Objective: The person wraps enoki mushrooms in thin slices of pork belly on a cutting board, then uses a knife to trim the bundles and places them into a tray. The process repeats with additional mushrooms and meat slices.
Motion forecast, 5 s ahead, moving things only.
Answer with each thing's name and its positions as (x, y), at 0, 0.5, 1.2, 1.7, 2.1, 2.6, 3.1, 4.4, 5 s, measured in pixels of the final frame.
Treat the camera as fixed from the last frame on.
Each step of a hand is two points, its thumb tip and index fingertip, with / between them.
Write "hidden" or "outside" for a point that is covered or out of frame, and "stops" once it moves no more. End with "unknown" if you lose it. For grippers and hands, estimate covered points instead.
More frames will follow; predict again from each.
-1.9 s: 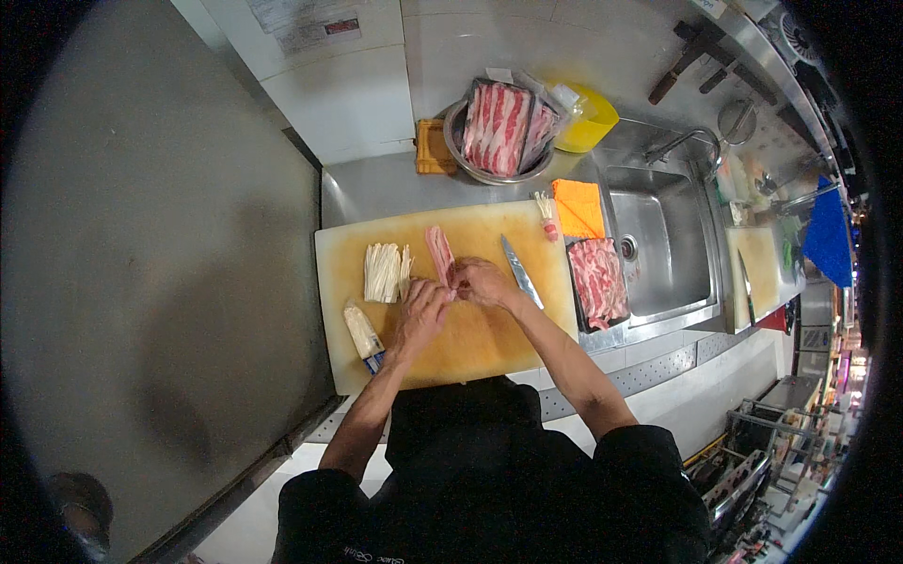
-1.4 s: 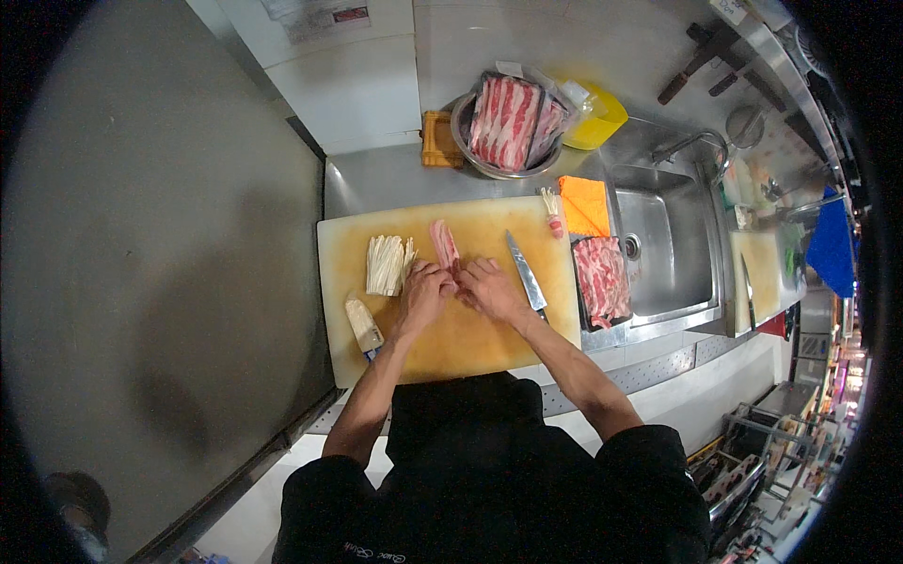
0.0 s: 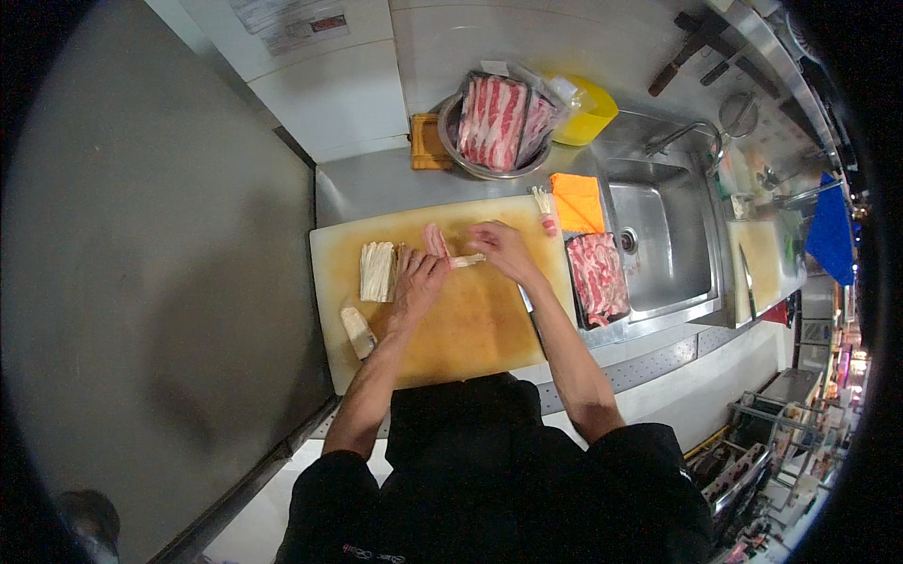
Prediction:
black-handled kitchen knife: (526, 300) (547, 295) (585, 324) (584, 327) (596, 331) (525, 334) (501, 318) (483, 305) (468, 300)
pork-wrapped enoki bundle: (456, 262) (472, 249) (468, 252) (491, 257) (481, 308) (463, 315) (464, 317) (458, 317) (455, 307)
thin pink pork belly slice: (436, 243) (457, 266) (466, 269) (493, 275) (489, 289) (477, 292) stops
left hand: (442, 275)/(442, 265) (461, 256)/(462, 254) (473, 268)/(468, 267) (495, 269)/(493, 270) (471, 300)/(486, 291) (456, 299)/(450, 286) (456, 297)/(450, 285) (456, 306)/(449, 287) (458, 307)/(454, 293)
right hand: (473, 250)/(471, 239) (528, 335)/(549, 302) (556, 357)/(555, 347) (547, 349)/(545, 347) (559, 356)/(561, 343) (503, 365)/(504, 336) (498, 366)/(496, 332) (487, 358)/(485, 320) (475, 352)/(471, 314)

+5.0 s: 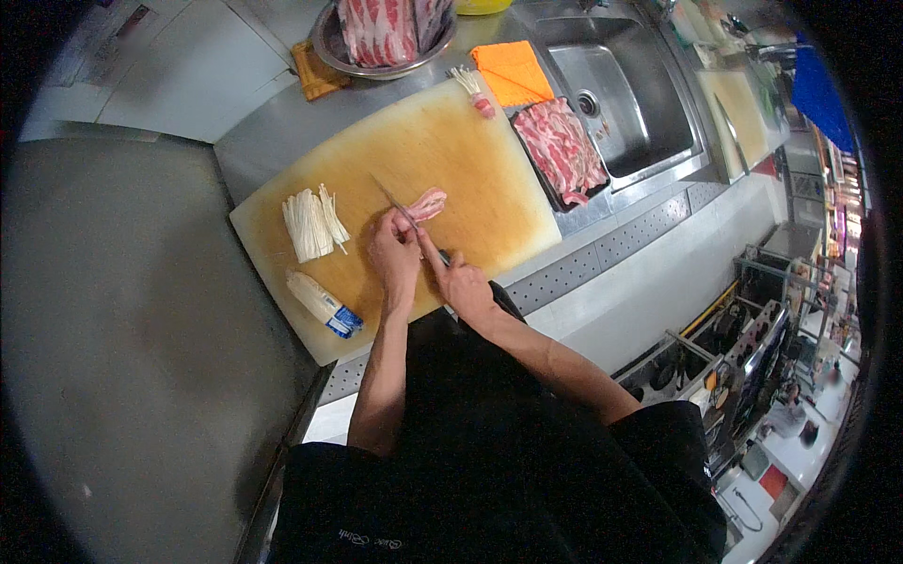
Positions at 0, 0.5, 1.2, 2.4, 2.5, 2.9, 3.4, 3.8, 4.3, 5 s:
black-handled kitchen knife: (411, 221) (413, 226) (483, 186) (508, 187) stops
pork-wrapped enoki bundle: (405, 230) (403, 227) (418, 244) (435, 115) (433, 96) (442, 97) (458, 88) (467, 97) stops
thin pink pork belly slice: (425, 207) (428, 206) (428, 206) (570, 191) (574, 191) hidden hidden hidden hidden hidden
left hand: (409, 228)/(399, 215) (404, 224)/(393, 213) (402, 238)/(410, 217) (446, 118)/(444, 124) (447, 108)/(436, 116) (454, 107)/(429, 101) (477, 123)/(473, 100) (355, 236)/(341, 225) (315, 291)/(304, 287) (408, 260)/(400, 250)
right hand: (445, 270)/(425, 232) (440, 268)/(424, 228) (488, 219)/(495, 191) (565, 191)/(569, 185) (570, 192)/(573, 184) (559, 221)/(559, 210) (529, 209)/(526, 196) (512, 233)/(522, 211) (507, 220)/(520, 206) (563, 158)/(557, 144)

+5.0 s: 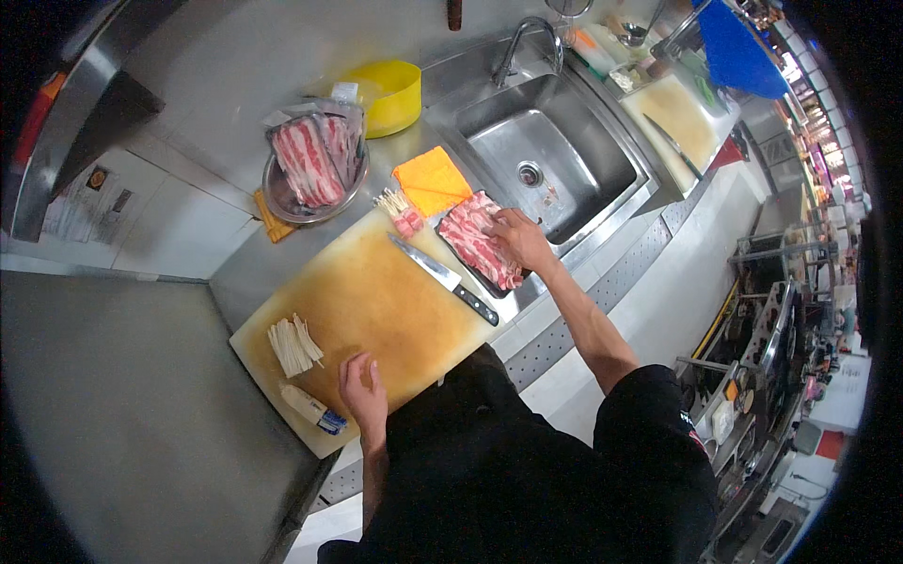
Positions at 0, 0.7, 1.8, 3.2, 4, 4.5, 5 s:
long streaky pork belly slice: (492, 233) (495, 205) (351, 285) (348, 329) stops
small bunch of enoki mushrooms: (308, 340) (308, 340) (308, 340) (308, 340) (327, 330) (373, 357) (382, 371)
left hand: (372, 363)/(364, 356) (394, 315)/(389, 304) (401, 324)/(407, 309) (356, 370)/(364, 369) (335, 368)/(344, 364) (386, 359)/(387, 350) (359, 388)/(354, 381)
right hand: (498, 240)/(490, 229) (500, 183)/(500, 186) (297, 251)/(305, 249) (321, 310)/(337, 303) (346, 341)/(351, 340) (410, 362)/(403, 345) (416, 362)/(403, 346)

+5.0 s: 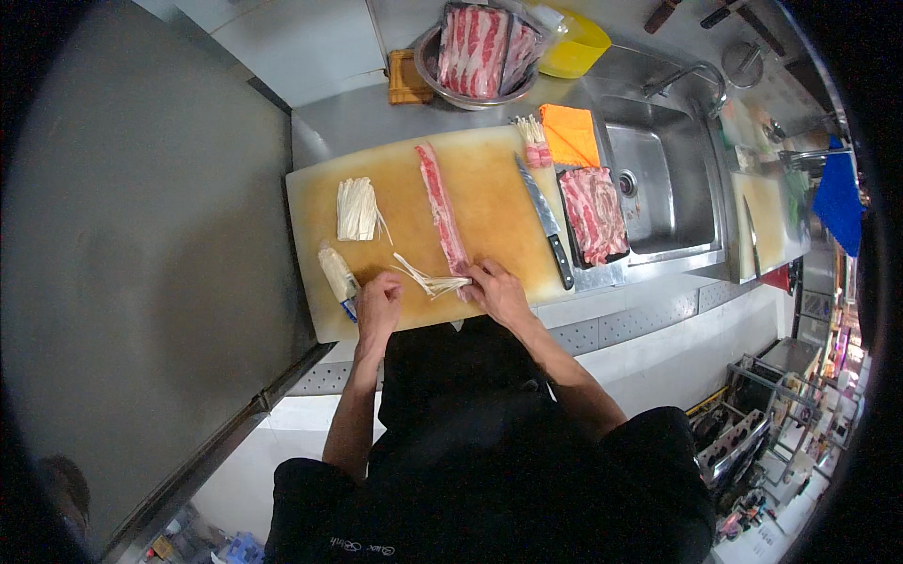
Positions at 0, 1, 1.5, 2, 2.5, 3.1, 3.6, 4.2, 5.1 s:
small bunch of enoki mushrooms: (436, 282) (433, 280) (457, 282) (451, 282) (458, 281) (456, 278) (454, 277) (454, 277) (433, 279)
left hand: (397, 289)/(395, 280) (463, 275)/(461, 270) (435, 265)/(452, 242) (437, 267)/(438, 265) (454, 285)/(456, 268) (445, 279)/(443, 264) (425, 241)/(421, 240) (457, 252)/(455, 246) (435, 289)/(433, 275)
right hand: (470, 291)/(466, 269) (475, 284)/(478, 267) (478, 266)/(478, 258) (463, 258)/(461, 256) (476, 258)/(473, 250) (467, 248)/(472, 242) (451, 244)/(456, 235) (477, 246)/(479, 240) (409, 237)/(419, 227)

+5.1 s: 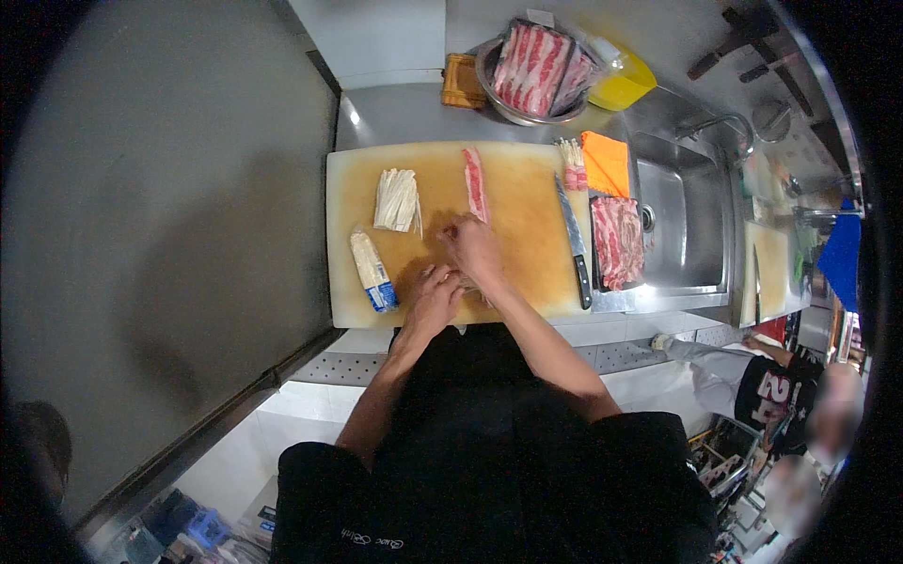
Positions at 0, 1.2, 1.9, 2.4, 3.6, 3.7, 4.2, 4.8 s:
small bunch of enoki mushrooms: (459, 281) (471, 281) (471, 281) (471, 281) (483, 285) (486, 284) (488, 282) (486, 274)
small bunch of enoki mushrooms: hidden (416, 210) (438, 213) (477, 234) (485, 282) (488, 280) (492, 277) hidden
left hand: (459, 291)/(458, 277) (386, 230)/(388, 215) (415, 236)/(424, 224) (409, 227)/(413, 208) (469, 295)/(477, 277) (470, 294)/(477, 276) (476, 293)/(481, 278) (482, 281)/(480, 274)
right hand: (441, 236)/(451, 228) (411, 212)/(420, 217) (432, 229)/(436, 234) (490, 257)/(490, 247) (493, 291)/(494, 280) (498, 290)/(501, 282) (484, 301)/(491, 302) (505, 267)/(504, 266)

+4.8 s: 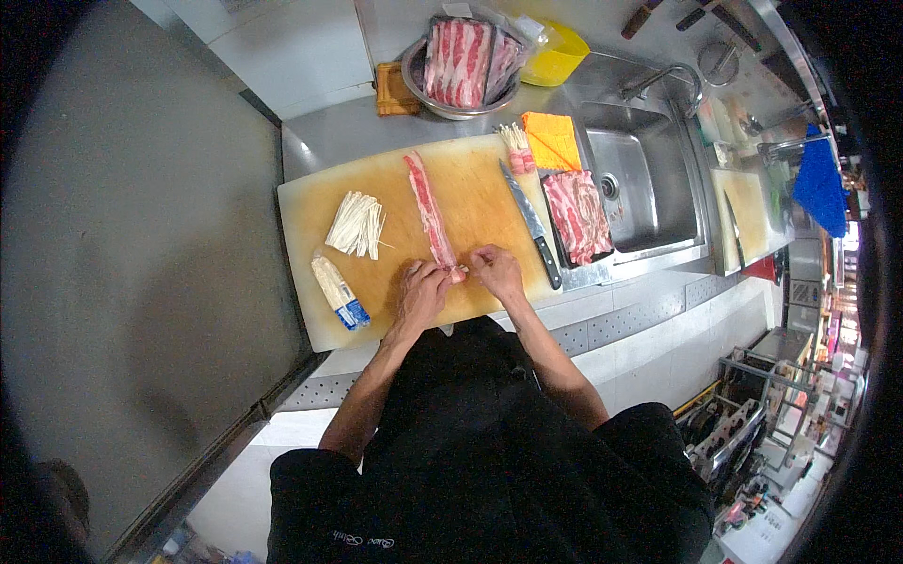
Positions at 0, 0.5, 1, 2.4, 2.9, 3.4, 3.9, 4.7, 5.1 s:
long streaky pork belly slice: (433, 223) (430, 219) (431, 215) (430, 211) (427, 207) (425, 204) (424, 201) (425, 198) (421, 194)
small bunch of enoki mushrooms: (451, 274) (444, 275) (443, 268) (442, 268) (438, 262) (437, 257) (432, 254) (432, 252) (431, 245)
left hand: (448, 281)/(445, 275) (442, 273)/(441, 262) (448, 285)/(449, 271) (447, 276)/(440, 268) (442, 265)/(437, 263) (442, 270)/(437, 262) (437, 266)/(435, 255) (435, 258)/(430, 240) (437, 257)/(434, 249)
right hand: (469, 263)/(469, 262) (457, 280)/(454, 267) (452, 274)/(452, 266) (454, 275)/(453, 262) (454, 275)/(455, 262) (448, 263)/(449, 253) (443, 259)/(445, 251) (444, 257)/(441, 246) (443, 249)/(437, 235)

